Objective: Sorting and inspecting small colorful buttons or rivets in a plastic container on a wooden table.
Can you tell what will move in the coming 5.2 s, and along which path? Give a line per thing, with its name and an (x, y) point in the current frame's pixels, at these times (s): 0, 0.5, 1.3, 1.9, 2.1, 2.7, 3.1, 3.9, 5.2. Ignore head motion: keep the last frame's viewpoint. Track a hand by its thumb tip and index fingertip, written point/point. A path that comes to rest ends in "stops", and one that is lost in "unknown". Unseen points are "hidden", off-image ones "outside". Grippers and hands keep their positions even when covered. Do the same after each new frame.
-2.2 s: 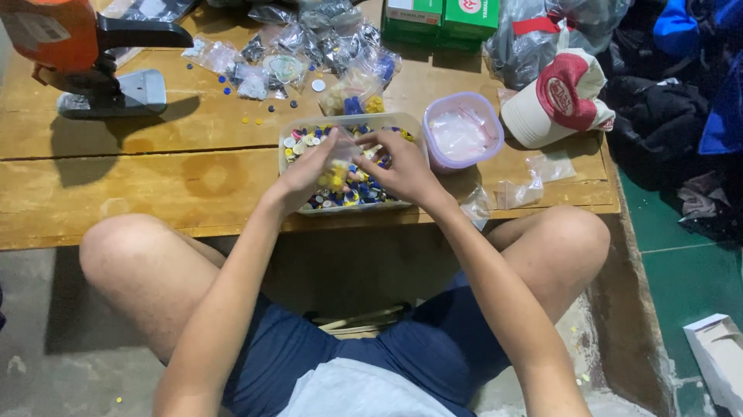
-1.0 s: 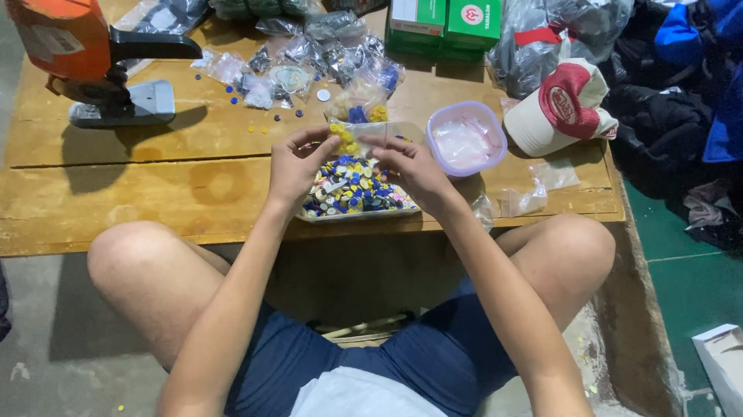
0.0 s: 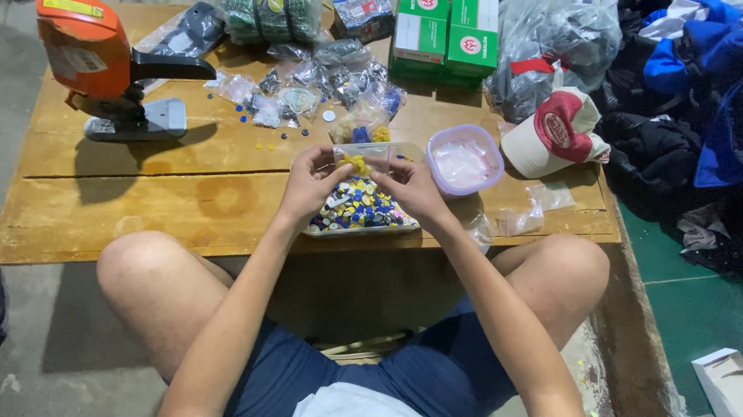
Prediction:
small clear zip bag of yellow buttons: (360, 161) (359, 167) (363, 168) (364, 176) (365, 179) (363, 181) (365, 184) (366, 187) (366, 195)
left hand: (355, 166)/(347, 150) (359, 175)/(346, 157) (363, 176)/(358, 165) (374, 185)/(368, 165) (367, 182)/(369, 173) (364, 179)/(365, 171) (368, 182)/(369, 174) (369, 179)/(369, 169) (370, 182)/(372, 175)
right hand: (363, 173)/(361, 154) (363, 181)/(361, 168) (368, 175)/(368, 170) (371, 187)/(376, 179) (373, 180)/(371, 175) (377, 167)/(367, 170) (372, 178)/(369, 172) (374, 184)/(374, 178) (374, 183)/(377, 175)

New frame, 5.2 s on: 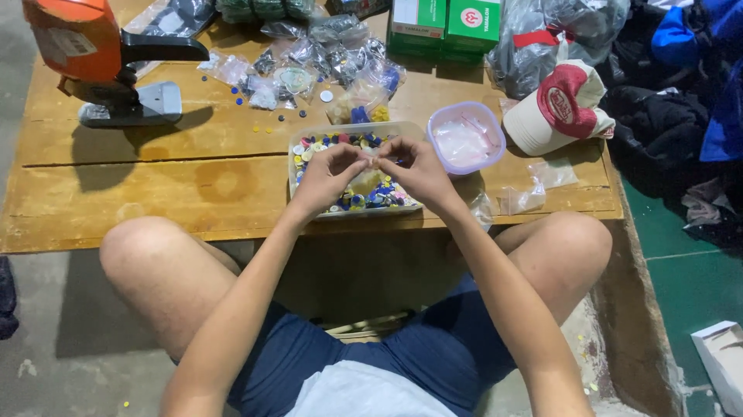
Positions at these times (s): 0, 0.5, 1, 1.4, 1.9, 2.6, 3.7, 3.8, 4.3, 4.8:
small clear zip bag of yellow buttons: (366, 176) (359, 160) (327, 160) (326, 135) (324, 134) (328, 138) (323, 134) stops
left hand: (370, 163)/(372, 155) (367, 161)/(365, 147) (334, 169)/(335, 168) (330, 140)/(315, 114) (367, 191)/(365, 169) (313, 126)/(320, 108) (337, 165)/(346, 154) (339, 167)/(347, 158) (345, 164)/(347, 164) (341, 145)/(374, 159)
right hand: (374, 163)/(376, 155) (371, 155)/(373, 145) (389, 177)/(388, 163) (383, 186)/(381, 175) (387, 175)/(388, 174) (382, 178)/(377, 175) (382, 170)/(370, 159) (372, 171)/(360, 159) (367, 171)/(362, 170) (356, 172)/(349, 164)

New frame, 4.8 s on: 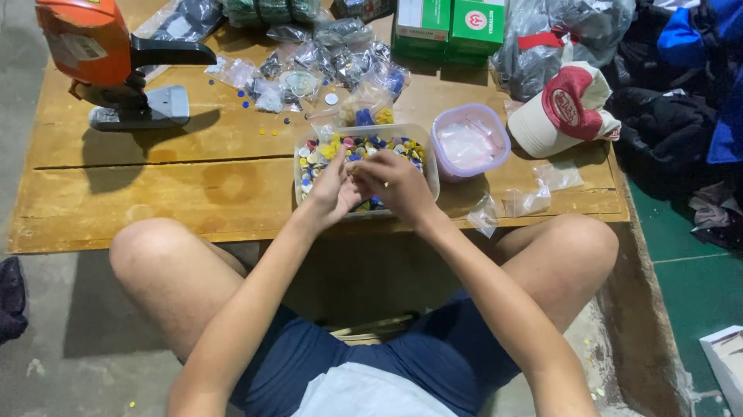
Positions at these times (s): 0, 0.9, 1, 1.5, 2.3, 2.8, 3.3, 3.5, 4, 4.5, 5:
left hand: (344, 147)/(377, 161) (334, 142)/(353, 142) (357, 158)/(359, 170) (347, 182)/(352, 179) (348, 189)/(352, 186) (348, 164)/(342, 168) (341, 148)/(357, 143) (342, 158)/(334, 134) (333, 153)/(354, 146) (326, 144)/(361, 145) (324, 147)/(360, 145)
right hand: (359, 173)/(352, 166) (372, 181)/(367, 176) (380, 172)/(376, 168) (379, 175)/(373, 176) (378, 183)/(370, 175) (370, 186)/(368, 180) (372, 180)/(371, 175) (373, 168)/(373, 162) (356, 176)/(349, 166) (360, 174)/(347, 167) (353, 176)/(347, 167)

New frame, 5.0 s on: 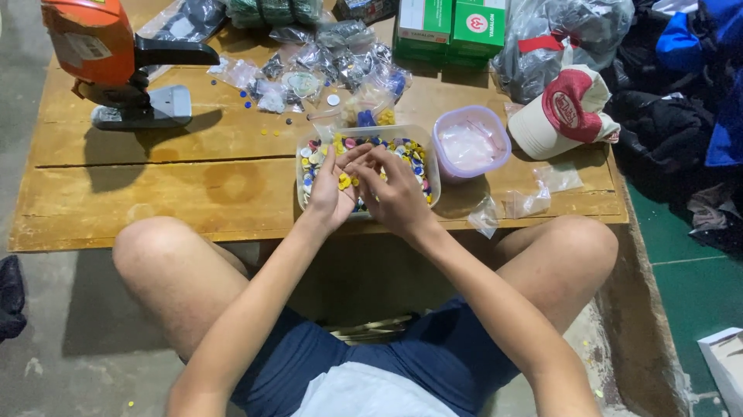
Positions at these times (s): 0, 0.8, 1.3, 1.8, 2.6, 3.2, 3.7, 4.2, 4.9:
left hand: (329, 147)/(365, 146) (314, 134)/(350, 134) (336, 137)/(348, 172) (367, 194)/(359, 192) (374, 177)/(369, 172) (373, 169)/(371, 164) (341, 158)/(342, 162) (364, 172)/(362, 199) (368, 195)/(371, 189)
right hand: (358, 176)/(352, 168) (362, 181)/(349, 151) (371, 205)/(374, 191) (372, 201)/(370, 189) (372, 170)/(373, 162) (371, 164)/(376, 156) (402, 166)/(400, 150) (379, 192)/(379, 189) (379, 186)/(371, 179)

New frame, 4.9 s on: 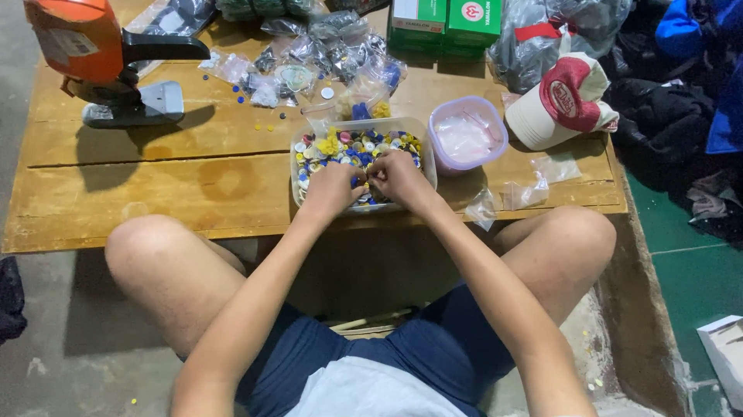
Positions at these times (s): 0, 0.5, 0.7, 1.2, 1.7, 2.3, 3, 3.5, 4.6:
small bunch of yellow buttons: hidden hidden hidden (379, 176) hidden hidden (405, 159) (386, 176) (382, 177)
left hand: (363, 189)/(366, 183) (363, 182)/(364, 179) (361, 165)/(361, 165) (379, 166)/(379, 165) (362, 177)/(368, 170) (366, 177)/(368, 174) (368, 167)/(368, 163) (382, 168)/(384, 166) (370, 161)/(373, 155)
right hand: (373, 180)/(366, 173) (372, 165)/(374, 162) (379, 158)/(376, 150) (378, 146)/(365, 158) (379, 153)/(381, 159) (384, 152)/(384, 153) (414, 132)/(408, 136) (390, 139)/(381, 153) (389, 141)/(367, 156)

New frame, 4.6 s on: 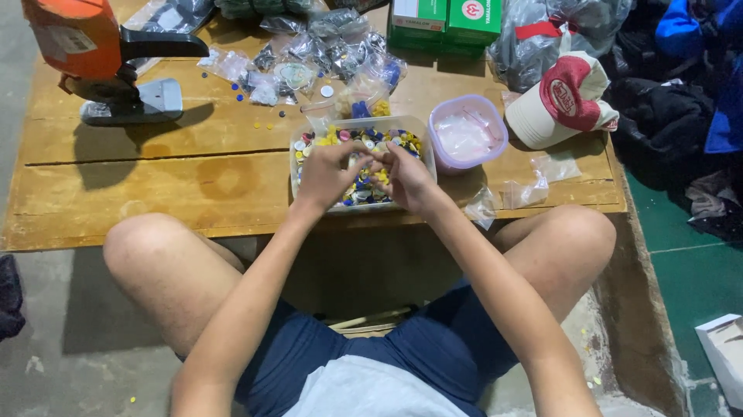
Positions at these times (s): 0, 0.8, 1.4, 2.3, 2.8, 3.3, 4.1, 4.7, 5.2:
left hand: (369, 160)/(373, 153) (364, 190)/(364, 186) (367, 181)/(367, 175) (360, 156)/(366, 153) (362, 159)/(366, 152) (369, 163)/(368, 162) (357, 172)/(354, 169) (346, 180)/(347, 177) (345, 174)/(348, 170)
right hand: (389, 139)/(367, 155) (405, 175)/(406, 169) (376, 175)/(377, 173) (369, 153)/(362, 160) (369, 149)/(361, 167) (372, 157)/(378, 182) (406, 141)/(393, 144) (387, 179)/(386, 176) (365, 171)/(354, 160)

